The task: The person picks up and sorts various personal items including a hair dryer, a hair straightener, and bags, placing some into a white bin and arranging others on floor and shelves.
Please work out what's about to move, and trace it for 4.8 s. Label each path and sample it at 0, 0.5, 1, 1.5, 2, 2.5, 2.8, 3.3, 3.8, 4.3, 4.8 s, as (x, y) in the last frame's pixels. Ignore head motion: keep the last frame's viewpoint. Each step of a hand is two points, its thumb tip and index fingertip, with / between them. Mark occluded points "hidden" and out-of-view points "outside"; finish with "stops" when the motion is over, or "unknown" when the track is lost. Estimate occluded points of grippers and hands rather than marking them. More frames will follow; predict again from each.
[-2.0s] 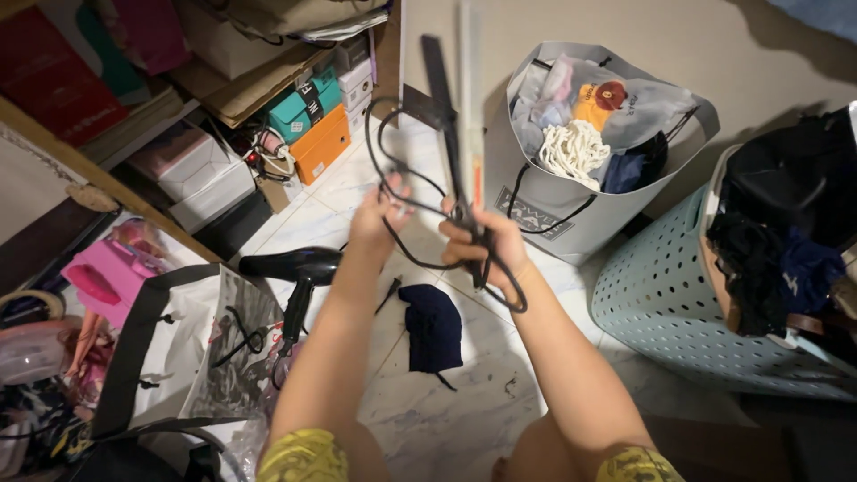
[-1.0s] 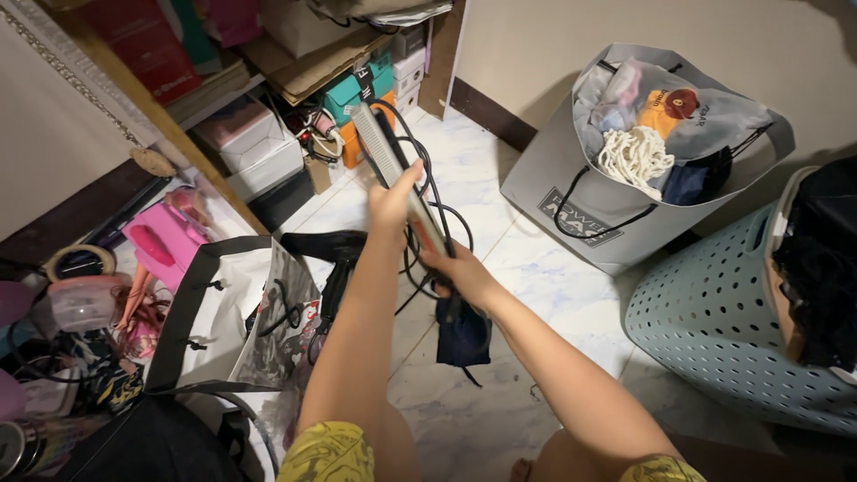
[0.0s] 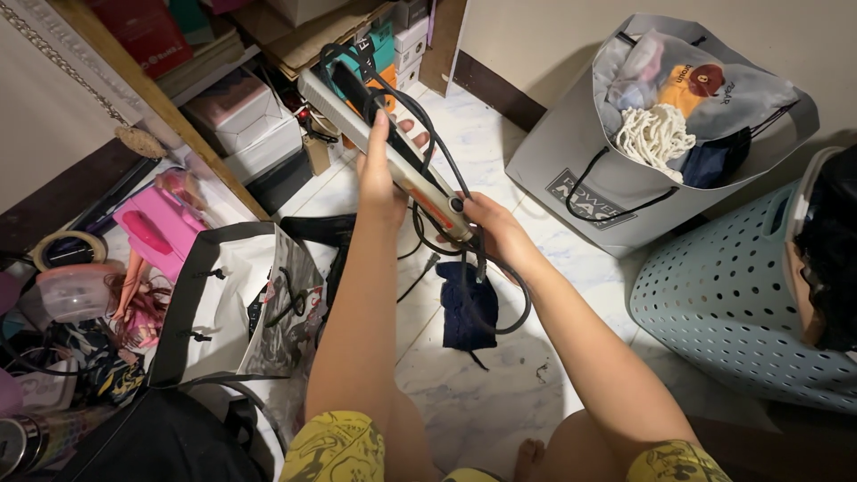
silver and black hair straightener with cord: (388, 154) (410, 145) (368, 74) (352, 45) (321, 18) (314, 9) (332, 28) (316, 26) (333, 26) stops
navy blue cloth: (467, 308) (467, 308) (467, 308) (467, 308) (467, 308) (467, 308) (467, 308) (467, 308) (438, 189) (420, 84) hidden
left hand: (377, 119)/(394, 117) (412, 107)/(415, 117) (371, 62)/(374, 61) (343, 10)/(333, 9) (354, 41)/(352, 38) outside/(324, 13) (321, 8)/(325, 17) (294, 14)/(300, 32) (347, 58)/(317, 42) (419, 96)/(414, 95) outside/(484, 18)
right hand: (470, 202)/(449, 202) (474, 180)/(413, 205) (372, 120)/(367, 99) (371, 76)/(364, 30) (340, 16)/outside outside (333, 29)/(334, 33) (342, 35)/(332, 31) (438, 189)/(439, 174) (463, 141)/(464, 151) outside

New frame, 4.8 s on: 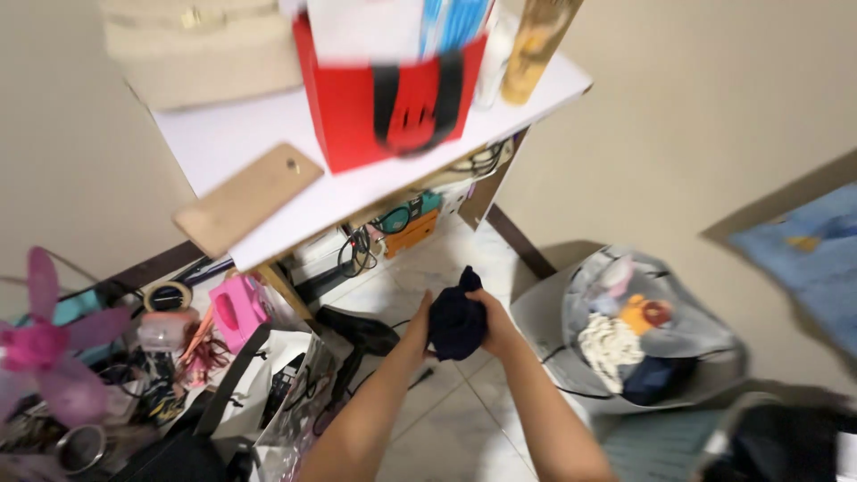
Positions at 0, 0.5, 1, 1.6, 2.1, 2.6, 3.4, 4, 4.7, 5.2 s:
rose gold phone: (249, 199) (249, 199) (249, 199) (249, 199) (176, 267) (14, 349) hidden hidden hidden hidden
left hand: (427, 294)/(446, 307) (504, 419)/(499, 390) unknown
right hand: (470, 293)/(454, 295) (640, 412)/(617, 366) unknown

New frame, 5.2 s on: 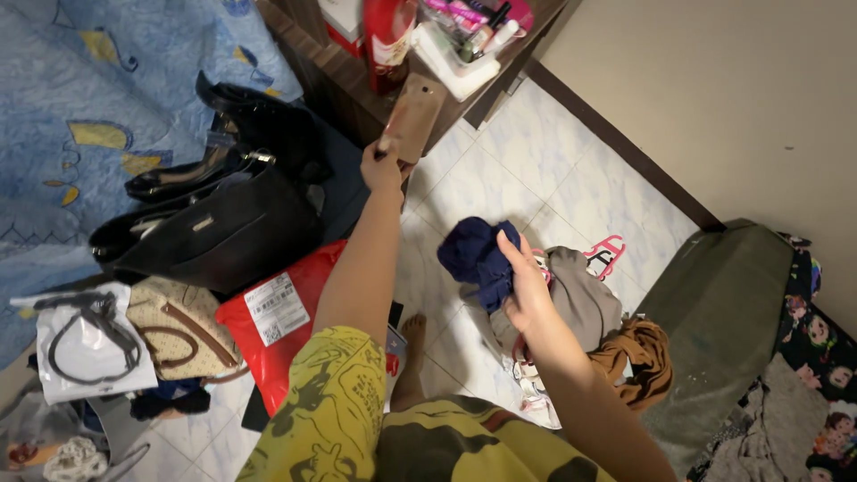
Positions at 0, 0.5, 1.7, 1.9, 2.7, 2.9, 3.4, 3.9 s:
navy blue cloth: (478, 260) (401, 293) outside (219, 428) (268, 344) (249, 365) stops
rose gold phone: (412, 119) (385, 85) (385, 85) (385, 85) (385, 85) (385, 85) hidden hidden
left hand: (396, 144)/(386, 139) (352, 289)/(359, 283) outside outside outside outside outside outside
right hand: (506, 236)/(497, 229) (405, 269)/(396, 257) (157, 470)/(158, 458) (188, 422)/(193, 407) (257, 339)/(252, 296) (203, 370)/(186, 336) (105, 430)/(114, 398) (107, 351)/(141, 334)

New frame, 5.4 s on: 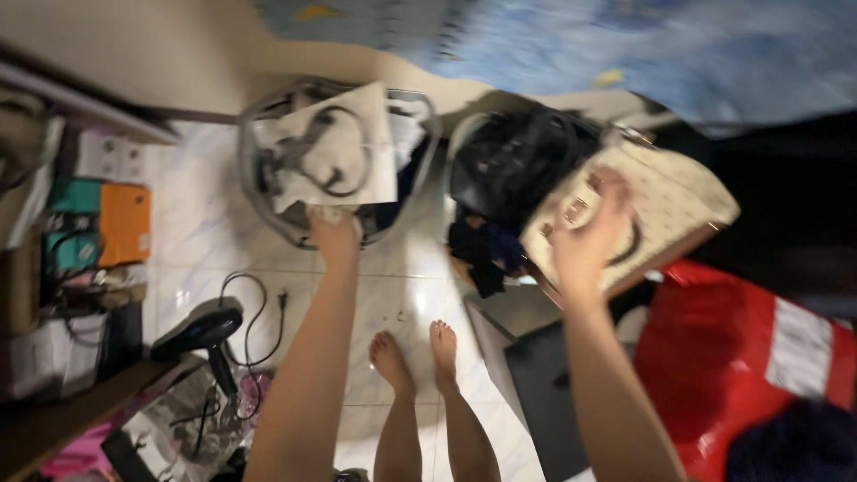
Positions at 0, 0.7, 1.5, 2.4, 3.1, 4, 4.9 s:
beige handbag with brown handles: (629, 214) (620, 330) outside (602, 412) (614, 412) (571, 212) (571, 212)
bundle of blue, black and tan garments: (485, 254) (485, 254) (485, 254) (416, 234) (492, 268) (571, 241) (544, 242)
light gray garment with black trim: hidden hidden (605, 264) (605, 264) (605, 264) hidden (609, 341)
left hand: (343, 205)/(311, 199) (493, 276)/(495, 269) (490, 296)/(479, 267) (416, 257)/(405, 220) (486, 263)/(507, 234) (561, 248)/(577, 218) (534, 243)/(531, 205)
right hand: (557, 200)/(598, 166) (633, 346)/(642, 330) outside (635, 435)/(664, 446) (654, 435)/(666, 440) (594, 251)/(632, 261) (584, 364)/(599, 339)

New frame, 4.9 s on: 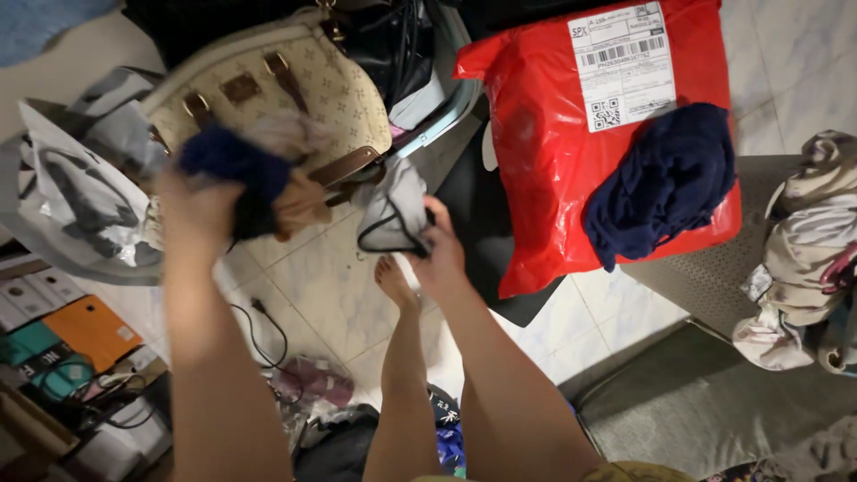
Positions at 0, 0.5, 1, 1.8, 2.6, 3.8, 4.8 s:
bundle of blue, black and tan garments: (254, 174) (363, 254) outside outside hidden hidden hidden
light gray garment with black trim: (394, 210) (429, 213) hidden hidden hidden hidden hidden
left hand: (234, 187)/(201, 154) (409, 249)/(417, 178) outside outside outside outside outside
right hand: (423, 235)/(425, 201) (436, 190)/(403, 181) outside/(853, 20) outside (626, 32)/(633, 10) outside outside

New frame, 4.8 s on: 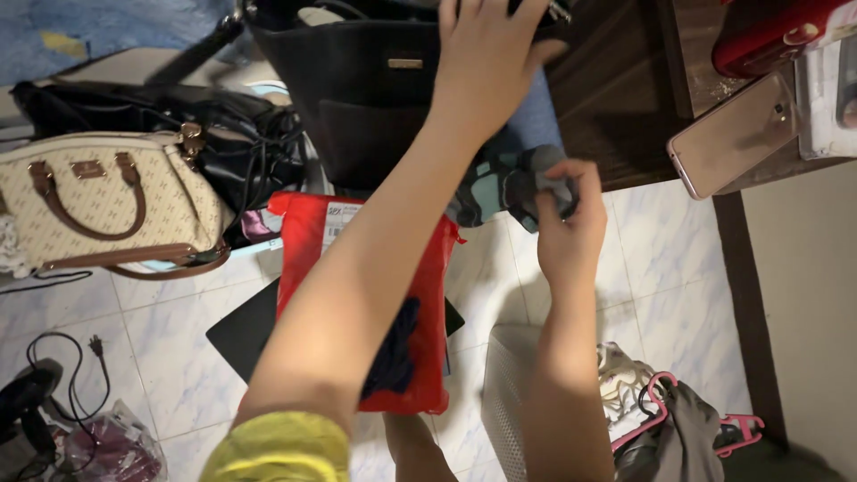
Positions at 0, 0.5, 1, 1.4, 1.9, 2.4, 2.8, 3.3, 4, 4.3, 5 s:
large black tote bag: (382, 87) (478, 42) stops
gray and teal socks: (516, 187) (324, 225) outside outside (44, 195) (51, 202) stops
pink slippers in clear plastic: (111, 449) (111, 449) (111, 449) (111, 449) (111, 449) (111, 449) (111, 449) (111, 449) (149, 442) (65, 475) outside
left hand: (553, 44)/outside (259, 278)/(250, 231) outside outside outside outside outside outside outside outside outside
right hand: (542, 191)/(554, 173) (314, 238)/(271, 190) outside outside (25, 232)/(28, 215) outside outside outside/(95, 478) outside/(87, 479) outside outside

